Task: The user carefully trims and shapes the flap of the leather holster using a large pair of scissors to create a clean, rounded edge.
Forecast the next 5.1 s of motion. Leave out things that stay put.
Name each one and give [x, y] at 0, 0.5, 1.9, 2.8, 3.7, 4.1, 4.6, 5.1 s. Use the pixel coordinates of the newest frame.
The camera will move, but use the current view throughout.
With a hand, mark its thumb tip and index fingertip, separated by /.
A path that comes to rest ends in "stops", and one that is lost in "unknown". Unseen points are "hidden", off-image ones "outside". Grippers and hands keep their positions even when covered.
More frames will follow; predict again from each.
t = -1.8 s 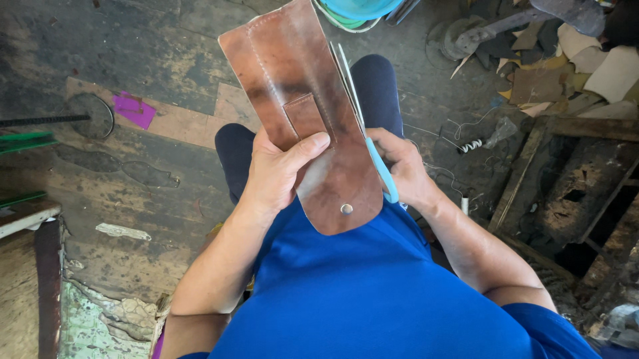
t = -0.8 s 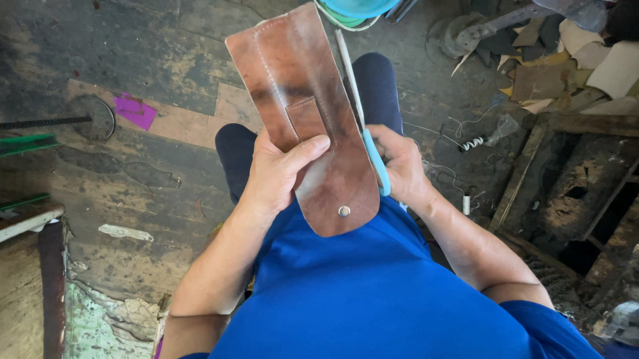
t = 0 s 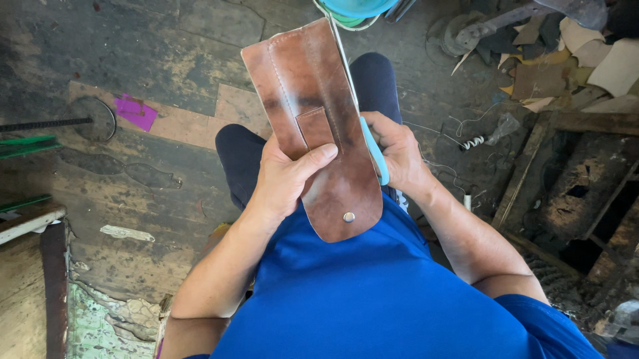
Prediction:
brown leather holster: [318, 129] [317, 130] [318, 132] [282, 192] [291, 191] stops
large blue-handled scissors: [358, 110] [359, 111] [382, 96] [364, 169] [366, 169] stops
left hand: [344, 149]/[324, 124] [342, 151]/[322, 125] [339, 152]/[322, 125] [279, 215]/[289, 190] [288, 213]/[297, 196] [292, 214]/[297, 199] [296, 214]/[300, 201] [299, 214]/[302, 202]
right hand: [350, 143]/[346, 124] [352, 146]/[349, 130] [358, 131]/[361, 112] [372, 212]/[352, 179] [375, 210]/[357, 180] [371, 209]/[351, 178] [373, 208]/[354, 178] [377, 208]/[360, 179]

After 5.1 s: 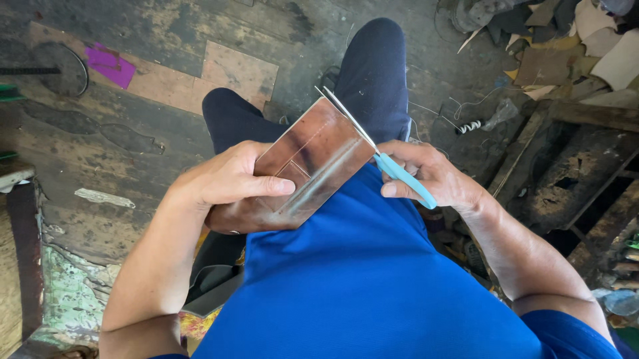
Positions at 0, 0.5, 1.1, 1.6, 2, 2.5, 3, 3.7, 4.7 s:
large blue-handled scissors: [375, 150] [377, 154] [376, 158] [408, 102] [391, 107] [373, 113] [394, 162] [388, 162] [383, 164]
left hand: [297, 194]/[300, 180] [294, 199]/[299, 181] [296, 201]/[299, 185] [303, 187]/[316, 125] [322, 169]/[347, 124] [338, 148]/[355, 122] [345, 137]/[354, 105] [351, 141]/[357, 131] [347, 136]/[354, 130]
right hand: [380, 193]/[364, 160] [385, 198]/[368, 167] [383, 201]/[372, 173] [367, 165]/[376, 110] [360, 164]/[366, 122] [353, 172]/[356, 134] [402, 207]/[390, 195] [402, 205]/[383, 171] [396, 208]/[379, 173]

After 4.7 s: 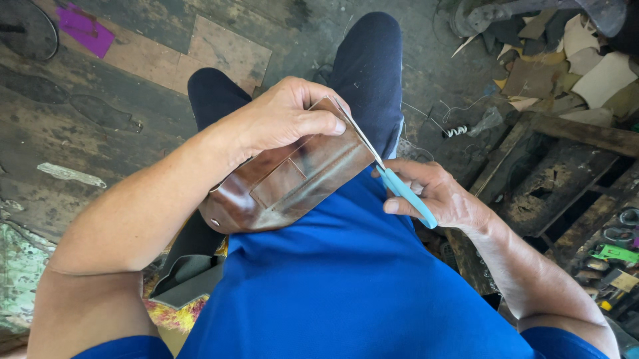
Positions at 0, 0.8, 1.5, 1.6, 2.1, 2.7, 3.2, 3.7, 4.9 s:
brown leather holster: [286, 173] [289, 176] [291, 177] [290, 178] [291, 181] [289, 180] [289, 178] [279, 173] [299, 176]
large blue-handled scissors: [379, 163] [380, 165] [380, 162] [380, 161] [381, 162] [380, 162] [390, 149] [401, 124] [414, 126]
left hand: [347, 131]/[355, 125] [350, 138]/[358, 132] [353, 145]/[357, 144] [353, 146]/[355, 144] [353, 145]/[350, 147] [351, 146]/[352, 144] [351, 147]/[366, 130] [311, 155]/[337, 119] [344, 177]/[337, 119]
right hand: [389, 209]/[374, 172] [383, 213]/[375, 186] [382, 210]/[367, 175] [381, 208]/[367, 173] [383, 208]/[368, 174] [381, 204]/[370, 173] [387, 204]/[375, 182] [388, 181]/[369, 142] [400, 191]/[379, 141]

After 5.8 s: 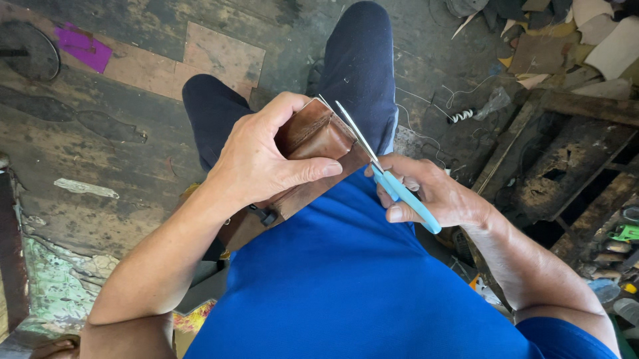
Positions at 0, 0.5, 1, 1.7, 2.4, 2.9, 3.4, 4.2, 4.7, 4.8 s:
left hand: [339, 168]/[321, 117] [342, 167]/[321, 120] [343, 167]/[323, 122] [342, 167]/[322, 125] [342, 171]/[321, 127] [340, 174]/[317, 130] stops
right hand: [391, 218]/[366, 177] [387, 213]/[367, 174] [385, 212]/[369, 174] [383, 209]/[373, 175] [382, 211]/[369, 175] [380, 210]/[370, 176] [388, 222]/[370, 183] [388, 217]/[373, 183] [384, 215]/[374, 180] [384, 213]/[373, 179]

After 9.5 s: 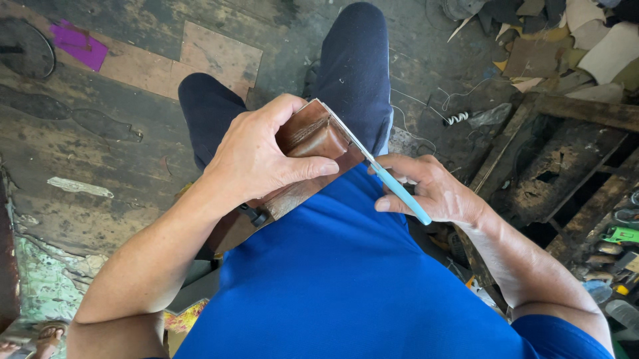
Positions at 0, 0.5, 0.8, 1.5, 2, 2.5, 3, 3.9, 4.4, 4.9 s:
brown leather holster: [282, 177] [282, 178] [282, 179] [280, 177] [265, 184] stops
large blue-handled scissors: [369, 159] [368, 159] [368, 158] [394, 127] [381, 106] [369, 114] [356, 145] [354, 152] stops
left hand: [334, 166]/[313, 127] [334, 165]/[311, 127] [334, 167]/[313, 129] [330, 163]/[305, 123] [297, 186]/[302, 145] [293, 175]/[313, 126] [305, 165]/[314, 122] [309, 173]/[312, 135] [309, 170]/[311, 134] [307, 178]/[310, 142]
right hand: [379, 206]/[367, 172] [378, 207]/[366, 173] [375, 205]/[368, 171] [391, 176]/[375, 147] [346, 158]/[350, 120] [349, 168]/[345, 133] [363, 192]/[351, 166] [368, 207]/[348, 172] stops

